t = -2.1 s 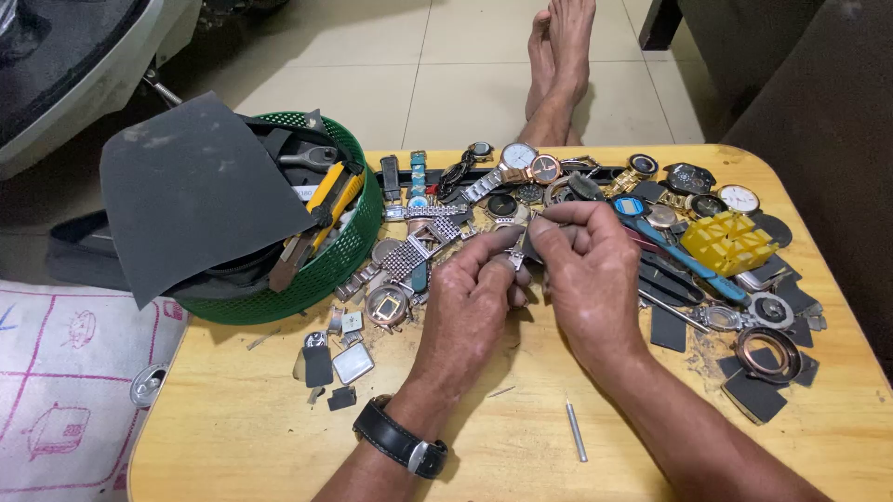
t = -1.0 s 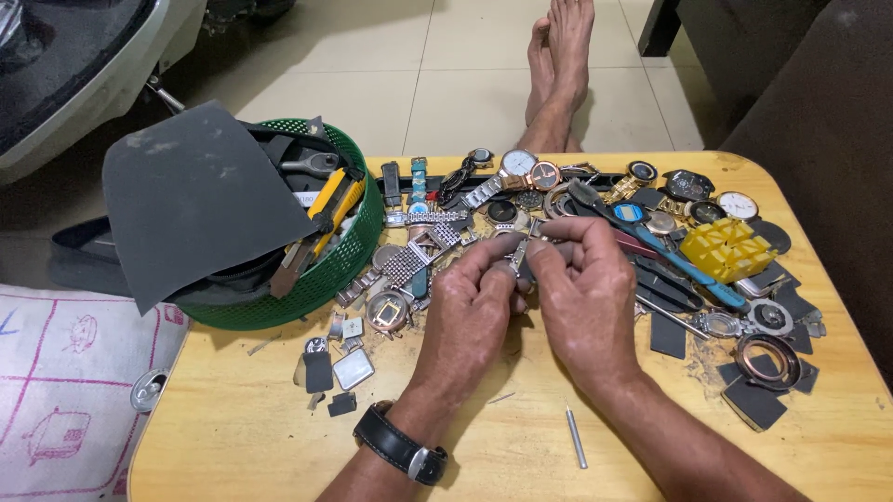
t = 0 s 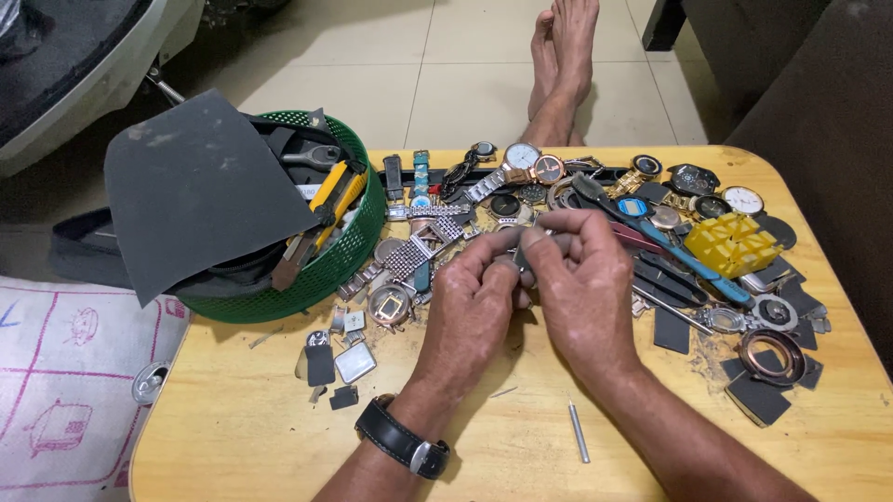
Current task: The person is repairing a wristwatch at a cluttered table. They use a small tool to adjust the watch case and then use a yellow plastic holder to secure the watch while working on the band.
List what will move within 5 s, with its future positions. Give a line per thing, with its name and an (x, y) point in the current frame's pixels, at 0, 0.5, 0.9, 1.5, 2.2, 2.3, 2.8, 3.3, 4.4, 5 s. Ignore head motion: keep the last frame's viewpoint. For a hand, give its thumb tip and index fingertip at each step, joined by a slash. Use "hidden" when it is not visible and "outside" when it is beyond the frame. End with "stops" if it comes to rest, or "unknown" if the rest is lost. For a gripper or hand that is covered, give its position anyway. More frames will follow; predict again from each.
left hand: (509, 271)/(529, 237) (505, 270)/(528, 234) (502, 268)/(523, 230) (508, 269)/(528, 235) (507, 265)/(526, 229) (514, 271)/(534, 233) (507, 267)/(528, 232) (514, 269)/(532, 234) (510, 255)/(519, 231) (494, 244)/(502, 237)
right hand: (533, 237)/(539, 222) (535, 241)/(538, 232) (535, 244)/(532, 230) (534, 240)/(543, 221) (532, 242)/(541, 220) (544, 225)/(550, 210) (528, 234)/(542, 215) (541, 224)/(549, 214) (523, 234)/(525, 221) (517, 237)/(511, 223)

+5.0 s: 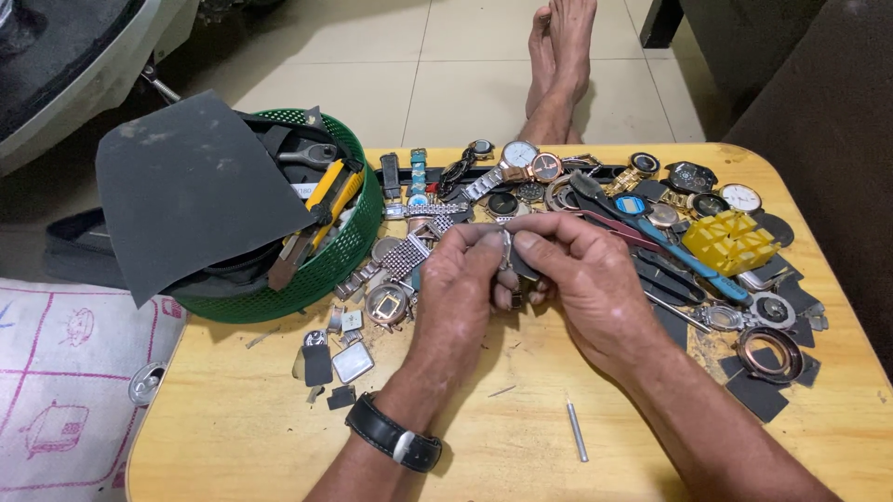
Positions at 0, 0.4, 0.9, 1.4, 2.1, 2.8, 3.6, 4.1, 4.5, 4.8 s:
small dark sandpaper piece: (523, 262) (521, 259) (520, 265) (515, 260) (508, 248) (505, 265) (507, 265) (526, 254) stops
right hand: (517, 237)/(510, 222) (515, 238)/(520, 226) (512, 243)/(514, 231) (516, 239)/(514, 226) (512, 230)/(505, 219) (498, 246)/(509, 233) (507, 246)/(515, 229) (525, 231)/(535, 218) (517, 235)/(518, 228) (522, 231)/(528, 221)

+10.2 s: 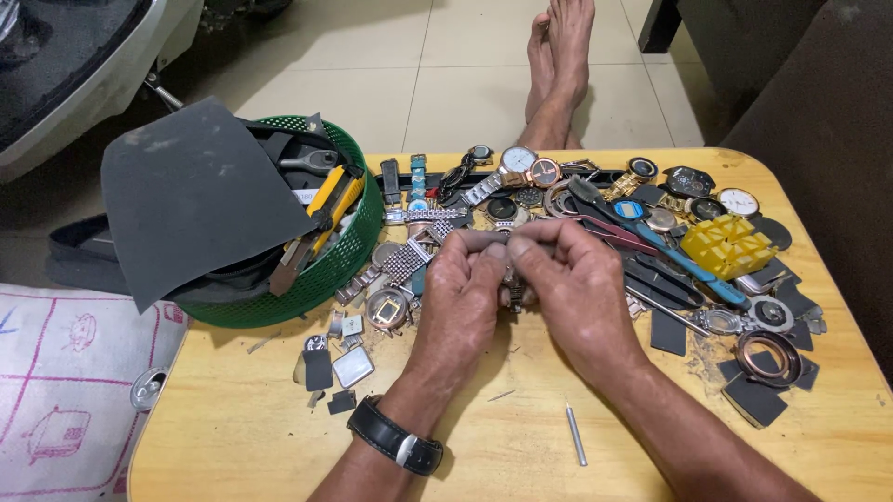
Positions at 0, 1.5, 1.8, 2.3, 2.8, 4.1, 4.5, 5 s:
right hand: (519, 248)/(517, 239) (508, 246)/(521, 228) (503, 252)/(516, 240) (508, 247)/(519, 236) (516, 245)/(524, 233) (518, 238)/(528, 228) (519, 236)/(532, 226) (511, 241)/(520, 232)

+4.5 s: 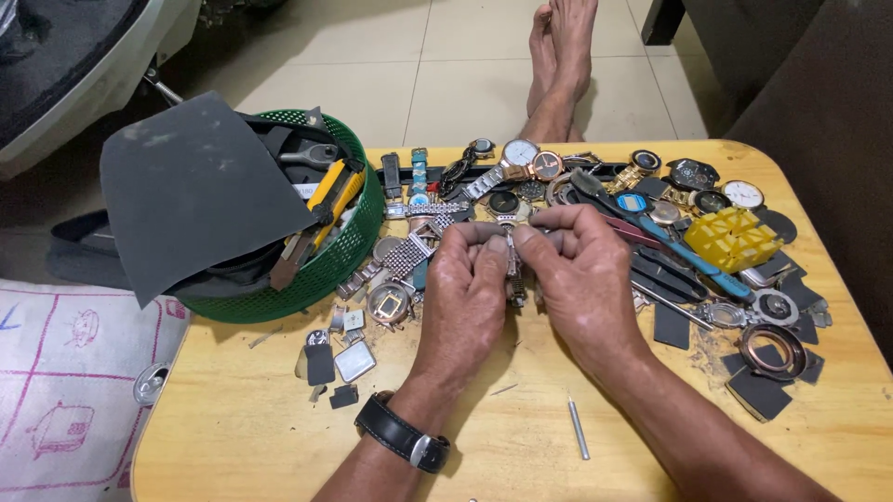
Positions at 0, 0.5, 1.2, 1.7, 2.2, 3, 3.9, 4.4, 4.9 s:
right hand: (522, 231)/(535, 222) (514, 237)/(523, 228) (518, 238)/(524, 227) (514, 239)/(523, 229) (522, 240)/(528, 231) (523, 237)/(529, 228) (511, 243)/(522, 234) (518, 237)/(526, 230) (513, 229)/(520, 219)

